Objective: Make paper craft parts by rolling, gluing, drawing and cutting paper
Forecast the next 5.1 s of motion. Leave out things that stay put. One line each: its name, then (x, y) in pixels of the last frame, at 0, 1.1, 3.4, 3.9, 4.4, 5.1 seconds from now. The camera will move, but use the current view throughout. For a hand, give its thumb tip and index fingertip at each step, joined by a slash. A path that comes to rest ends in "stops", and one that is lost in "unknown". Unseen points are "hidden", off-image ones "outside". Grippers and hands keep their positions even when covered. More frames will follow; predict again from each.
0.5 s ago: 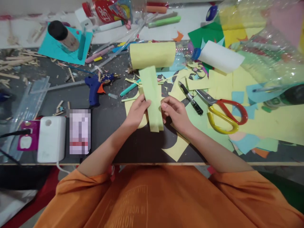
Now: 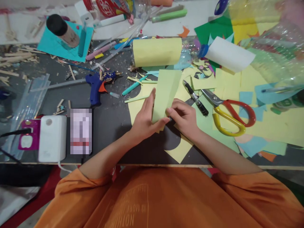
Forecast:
light green paper strip: (166, 96) (150, 96) (127, 87) (131, 86) (131, 87) (139, 83)
scissors with red and yellow handles: (223, 109) (223, 109) (197, 136) (195, 135) (192, 134) (195, 136)
left hand: (169, 121)/(162, 92) (154, 102)/(152, 106) (132, 91)/(130, 94) (137, 89)/(137, 97) (139, 90)/(141, 96) (149, 95)/(150, 107)
right hand: (167, 108)/(168, 117) (179, 97)/(177, 99) (189, 143)/(194, 143) unknown

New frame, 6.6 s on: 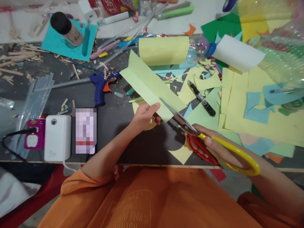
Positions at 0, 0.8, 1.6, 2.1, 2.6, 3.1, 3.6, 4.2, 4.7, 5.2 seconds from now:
light green paper strip: (152, 87) (151, 90) (153, 89) (160, 95) (159, 94) (159, 94) (157, 94) (159, 97) (161, 99) (161, 100)
scissors with red and yellow handles: (199, 136) (198, 137) (200, 142) (199, 139) (194, 136) (193, 136) (193, 135) (197, 139) (192, 136) (189, 134)
left hand: (161, 103)/(161, 116) (161, 104)/(161, 117) (155, 101)/(155, 111) (161, 106)/(158, 114) (160, 104)/(158, 113) (160, 105)/(159, 114) (161, 105)/(158, 113) (157, 100)/(155, 109) (159, 103)/(157, 113) (159, 103)/(158, 113)
right hand: (201, 140)/(191, 144) (197, 141)/(191, 143) (206, 148)/(188, 148) (207, 143)/(183, 145) (198, 137)/(184, 143) (197, 137)/(188, 146) (194, 141)/(186, 141) (210, 147)/(189, 147) (202, 138)/(186, 146) (198, 138)/(183, 143)

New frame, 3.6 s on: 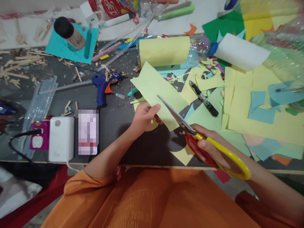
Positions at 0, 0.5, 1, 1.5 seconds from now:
light green paper strip: (158, 95) (160, 98) (163, 100) (162, 101)
left hand: (162, 106)/(160, 114) (158, 101)/(156, 109) (160, 103)/(159, 114) (161, 104)/(159, 114)
right hand: (196, 142)/(188, 142) (212, 148)/(191, 148) (205, 140)/(189, 147) (200, 139)/(185, 144)

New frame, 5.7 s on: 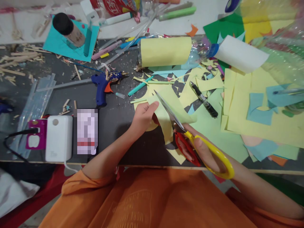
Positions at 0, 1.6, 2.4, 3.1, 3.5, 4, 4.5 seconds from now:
light green paper strip: (161, 114) hidden (159, 120) (162, 104) (159, 96) stops
scissors with red and yellow handles: (188, 136) (211, 116) (208, 117) stops
right hand: (194, 140)/(181, 143) (201, 121)/(208, 114) (164, 125)/(167, 131) (166, 91)/(170, 98) (170, 95)/(175, 100) stops

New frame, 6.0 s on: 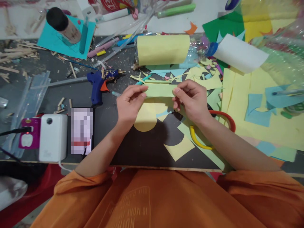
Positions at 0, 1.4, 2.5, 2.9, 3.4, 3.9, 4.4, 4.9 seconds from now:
light green paper strip: (160, 91) (164, 90) (170, 94) (164, 103) (158, 95) (161, 94) (161, 94) (158, 99)
left hand: (148, 94)/(148, 92) (155, 99)/(148, 95) (157, 107)/(162, 98) (154, 106)/(159, 109) (155, 104)/(158, 95) (156, 102)/(152, 98) (150, 94)/(143, 113) (158, 104)/(158, 100)
right hand: (172, 89)/(176, 95) (173, 86)/(178, 98) (182, 82)/(183, 95) (183, 78)/(184, 93) (165, 97)/(173, 95) (160, 102)/(163, 94) (161, 101)/(164, 93) (160, 103)/(161, 98)

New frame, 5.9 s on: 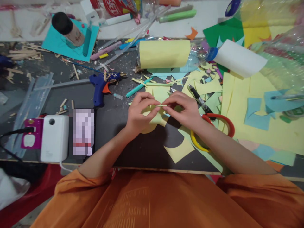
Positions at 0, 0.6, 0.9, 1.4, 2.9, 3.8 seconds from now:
light green paper strip: (160, 106) (160, 109) (154, 109) (162, 102) (157, 109) (165, 104)
left hand: (159, 106)/(159, 104) (160, 108)/(159, 109) (154, 103)/(153, 104) (159, 107)/(159, 103) unknown
right hand: (162, 107)/(162, 109) (162, 108)/(163, 112) (167, 104)/(169, 108) (166, 106)/(159, 105) (163, 113)/(153, 112) (176, 88)/(176, 96)

